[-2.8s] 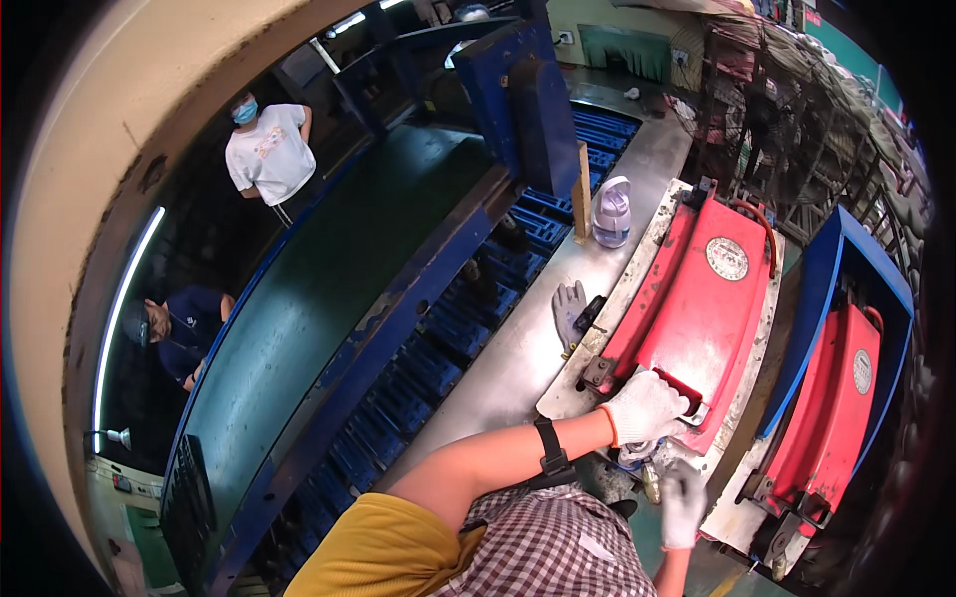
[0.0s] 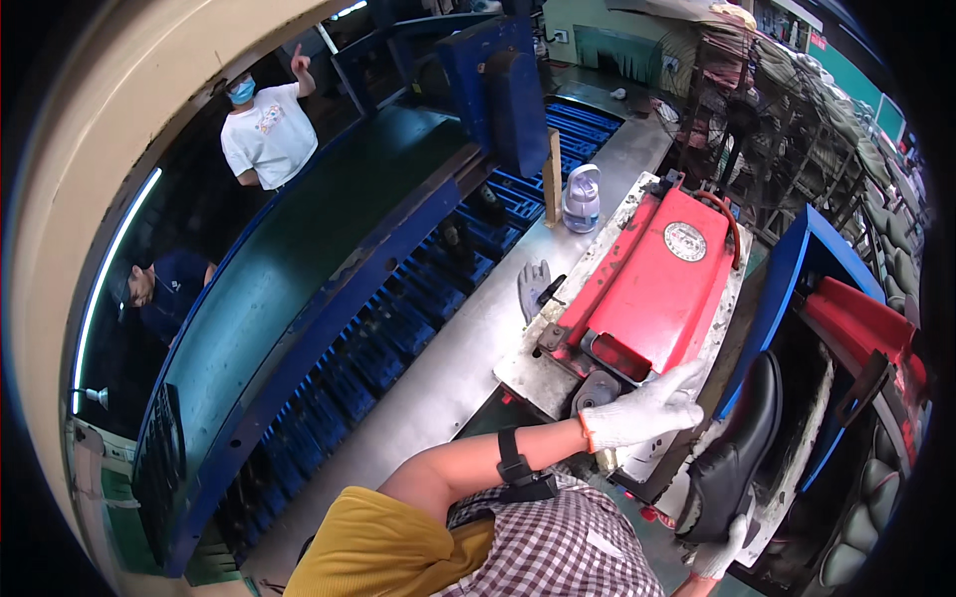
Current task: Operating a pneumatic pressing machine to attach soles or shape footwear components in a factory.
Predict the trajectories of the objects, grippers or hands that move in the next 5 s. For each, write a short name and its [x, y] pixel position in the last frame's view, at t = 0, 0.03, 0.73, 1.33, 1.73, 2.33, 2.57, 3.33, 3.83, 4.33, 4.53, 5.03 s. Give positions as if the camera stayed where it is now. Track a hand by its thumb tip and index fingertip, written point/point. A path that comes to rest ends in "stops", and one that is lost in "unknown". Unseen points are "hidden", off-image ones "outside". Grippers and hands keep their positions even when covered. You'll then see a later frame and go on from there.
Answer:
black leather shoe: [735, 448] [727, 445] [649, 370] [677, 386] [680, 385] [665, 376] [617, 353] [435, 317] [426, 263] stops
black leather shoe: hidden hidden hidden hidden hidden hidden hidden hidden hidden [314, 398] [313, 398] [419, 379]
left hand: [703, 415]/[704, 368] [697, 413]/[697, 370] [587, 357]/[609, 336] [620, 378]/[629, 329] [632, 394]/[641, 330] [614, 369]/[626, 322] [559, 366]/[598, 343] [429, 298]/[430, 303] [418, 290]/[391, 284] [303, 386]/[316, 391] [308, 388]/[317, 394] [393, 395]/[430, 383]
right hand: [743, 521]/[745, 489] [733, 522]/[739, 485] [633, 435]/[624, 402] [697, 423]/[638, 401] [695, 422]/[639, 404] [683, 419]/[626, 393] [635, 400]/[607, 377] [593, 433]/[605, 407] [602, 441]/[611, 417] [620, 440]/[626, 417] [620, 438]/[628, 415] [575, 435]/[579, 418]

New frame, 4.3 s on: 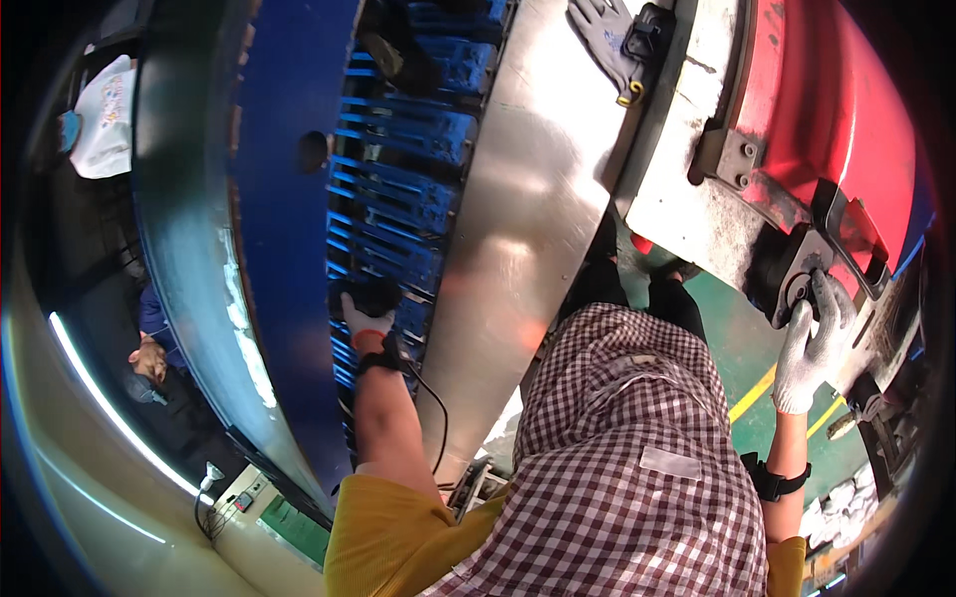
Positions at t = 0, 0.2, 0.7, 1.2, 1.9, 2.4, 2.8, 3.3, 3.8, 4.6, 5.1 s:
black leather shoe: [363, 296] [362, 294] [499, 269] [890, 293] [921, 257] [921, 256] hidden hidden hidden hidden hidden
red press lid: [829, 127] [829, 127] [829, 127] [829, 127] [829, 127] [829, 127] [829, 127] [829, 127] [829, 127] outside outside
metal latch with brass handle: [799, 284] [799, 284] [799, 284] [799, 284] [799, 284] [799, 284] [799, 284] [799, 284] [799, 284] [752, 292] [745, 282]
metal latch with brass handle: [857, 407] [857, 407] [857, 407] [857, 407] [857, 407] [857, 407] [857, 407] [857, 407] [847, 400] [874, 434] [874, 434]
left hand: [342, 293]/[360, 285] [349, 290]/[362, 285] [477, 337]/[515, 254] unknown
right hand: [808, 304]/[819, 272] [809, 302]/[822, 270] [773, 322]/[781, 297] [867, 384]/[882, 305] [892, 274]/[912, 260] [896, 268]/[917, 258] [847, 408]/[840, 397] [820, 434]/[817, 412] [840, 430]/[839, 408] [709, 292]/[701, 271] [701, 282]/[693, 256]

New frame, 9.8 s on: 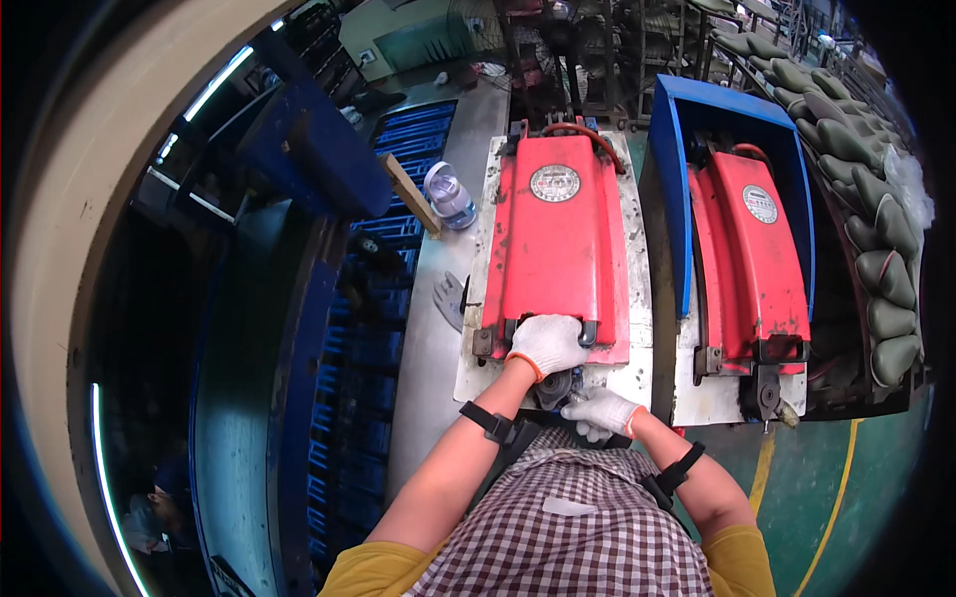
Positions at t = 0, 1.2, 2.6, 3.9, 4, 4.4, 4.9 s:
black leather shoe: hidden [547, 277] [448, 354] [351, 346] stops
red press lid: [553, 239] [577, 185] [566, 174] hidden hidden hidden hidden
metal latch with brass handle: [559, 391] [536, 407] stops
left hand: [585, 355]/[567, 344] [543, 195]/[553, 135] [423, 375]/[435, 358] [370, 384]/[347, 389] [364, 424]/[346, 432] [312, 482]/[330, 475] [342, 487]/[351, 476]
right hand: [559, 411]/[567, 411] [547, 294]/[572, 263] [509, 366]/[495, 362] [544, 383]/[543, 365] [545, 382]/[544, 364] [548, 377]/[549, 361] [541, 380]/[538, 363]

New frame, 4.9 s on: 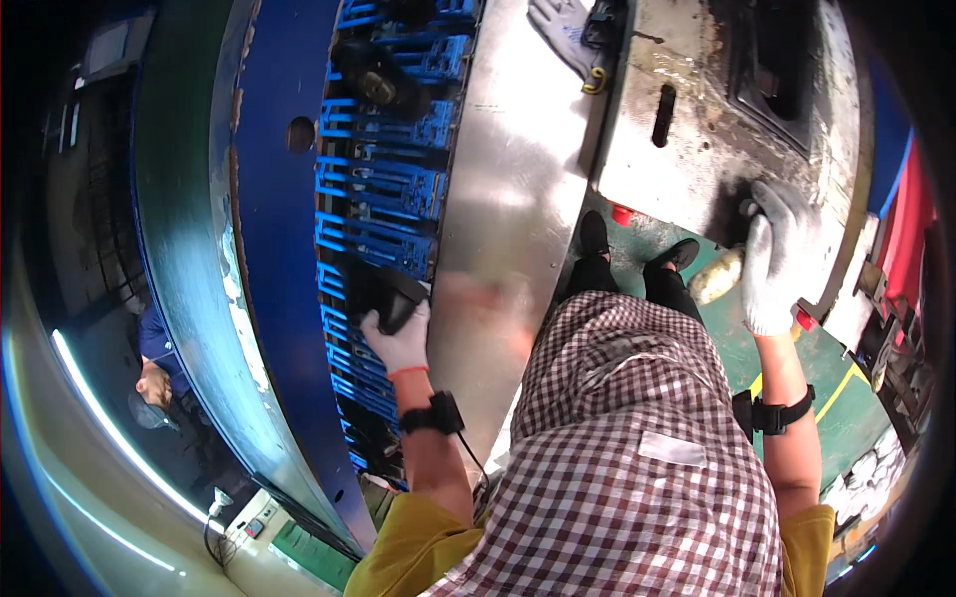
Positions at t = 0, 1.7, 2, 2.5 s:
black leather shoe: [381, 296] [766, 32] [742, 51] hidden
right hand: [761, 218]/[761, 187] [740, 59]/[772, 28] [731, 70]/[768, 35] [732, 314]/[730, 302]

